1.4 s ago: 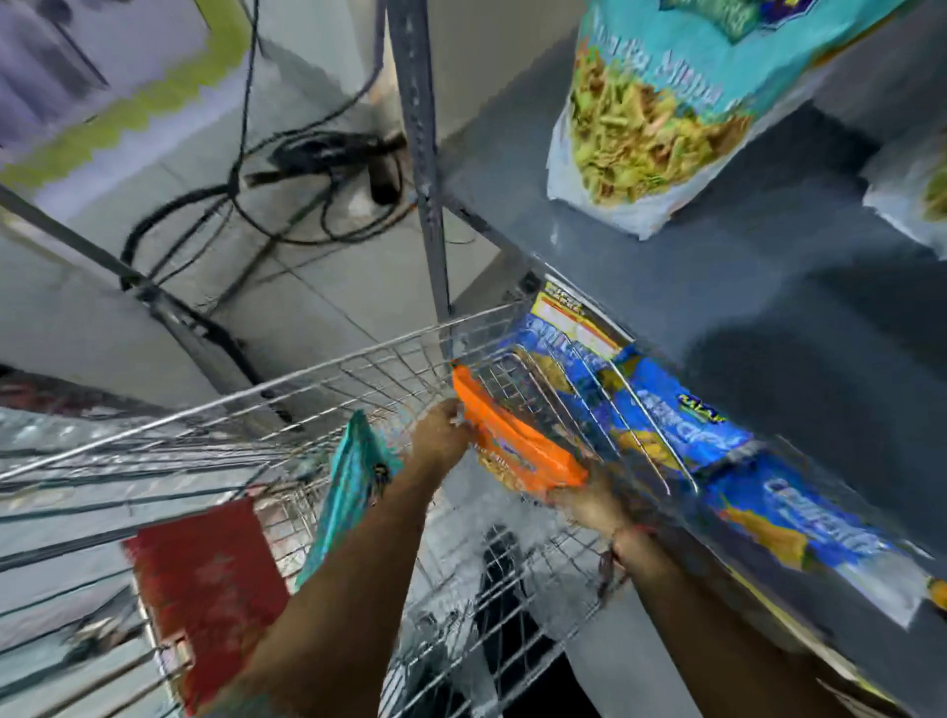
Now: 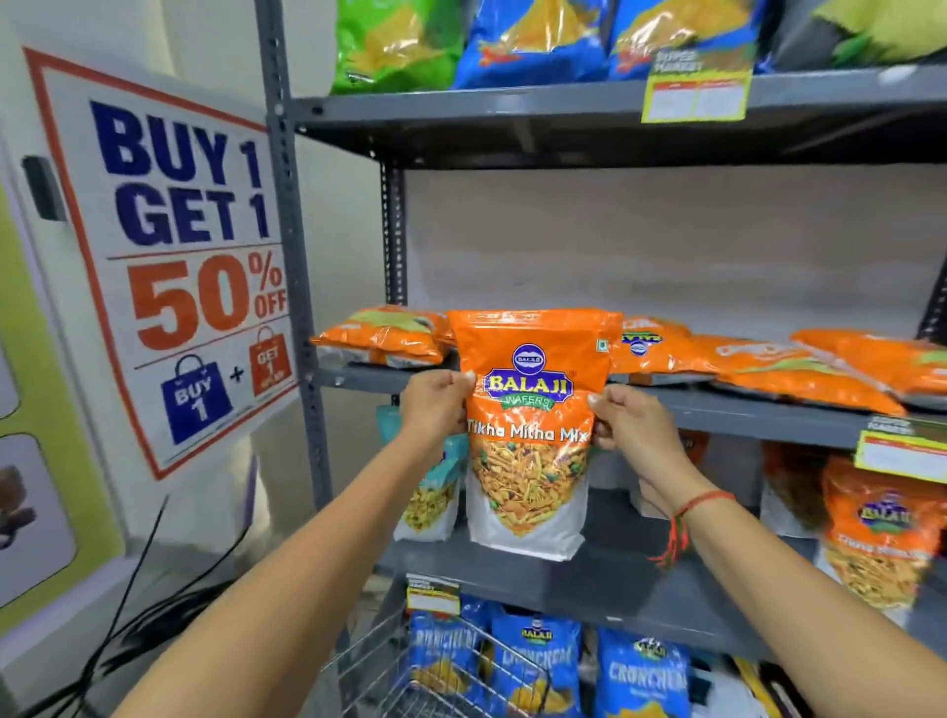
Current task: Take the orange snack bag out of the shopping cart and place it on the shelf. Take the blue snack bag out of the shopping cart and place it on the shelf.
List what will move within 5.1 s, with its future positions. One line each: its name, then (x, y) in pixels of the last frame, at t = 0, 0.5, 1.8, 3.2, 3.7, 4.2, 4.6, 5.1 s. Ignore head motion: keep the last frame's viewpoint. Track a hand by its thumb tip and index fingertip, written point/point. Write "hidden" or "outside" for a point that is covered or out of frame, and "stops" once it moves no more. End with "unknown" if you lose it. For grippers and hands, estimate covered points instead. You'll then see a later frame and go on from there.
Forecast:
orange Balaji Tikha Mitha Mix bag: (528, 432) (604, 516) (692, 514) stops
teal Balaji Khatta Mitha Mix bag: hidden hidden hidden outside (370, 618) (494, 443) (521, 456) (558, 500)
left hand: (473, 371)/(479, 388) (574, 478)/(566, 493) (561, 473)/(553, 468) outside (306, 603)/(317, 624) (433, 384)/(438, 394) (468, 407)/(477, 416) (516, 470)/(523, 482)
right hand: (593, 395)/(593, 417) (655, 489)/(656, 507) (646, 464)/(644, 463) outside (412, 581)/(436, 604) (546, 385)/(558, 416) (571, 414)/(583, 439) (593, 480)/(603, 502)

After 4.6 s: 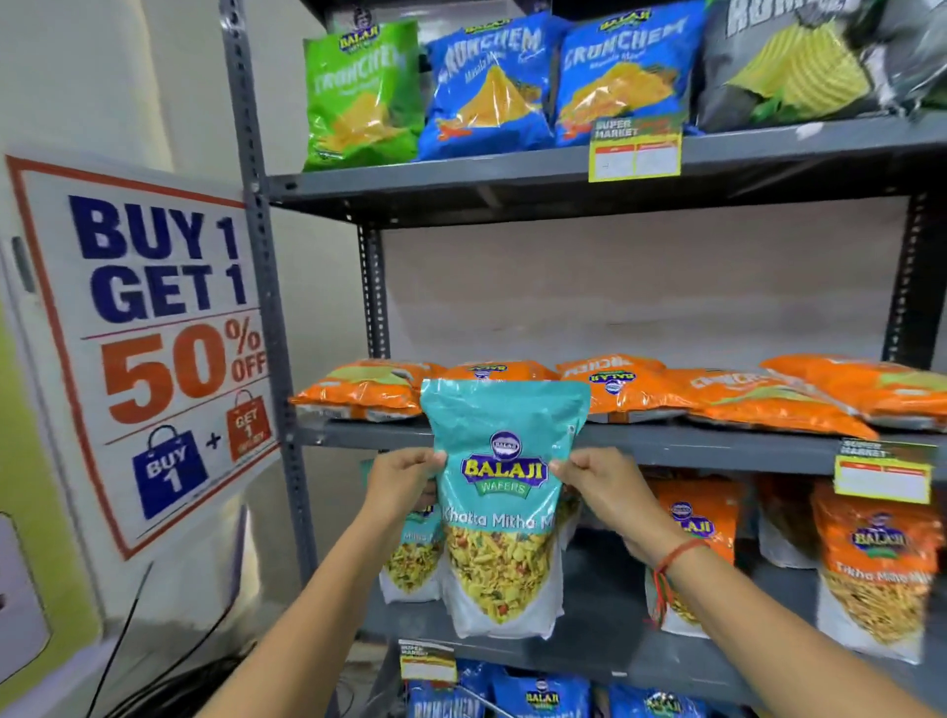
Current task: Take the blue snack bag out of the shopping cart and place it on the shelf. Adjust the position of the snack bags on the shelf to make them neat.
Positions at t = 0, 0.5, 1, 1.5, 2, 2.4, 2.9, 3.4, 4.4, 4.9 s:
teal Balaji Khatta Mitha Mix bag: (502, 506) (548, 547) (563, 538) (562, 546) (560, 540) stops
left hand: (445, 459)/(454, 467) (503, 518)/(512, 530) (530, 509)/(529, 522) (546, 606)/(531, 572) (545, 599)/(522, 568) (623, 605)/(605, 582) (676, 620)/(643, 592) (694, 608)/(671, 591) (862, 638)/(817, 601) (717, 576)/(689, 537)
right hand: (547, 460)/(563, 484) (581, 524)/(595, 546) (593, 523)/(599, 546) (574, 614)/(576, 583) (566, 608)/(578, 574) (660, 609)/(670, 583) (711, 629)/(716, 595) (728, 604)/(739, 580) (886, 653)/(912, 603) (777, 581)/(827, 562)

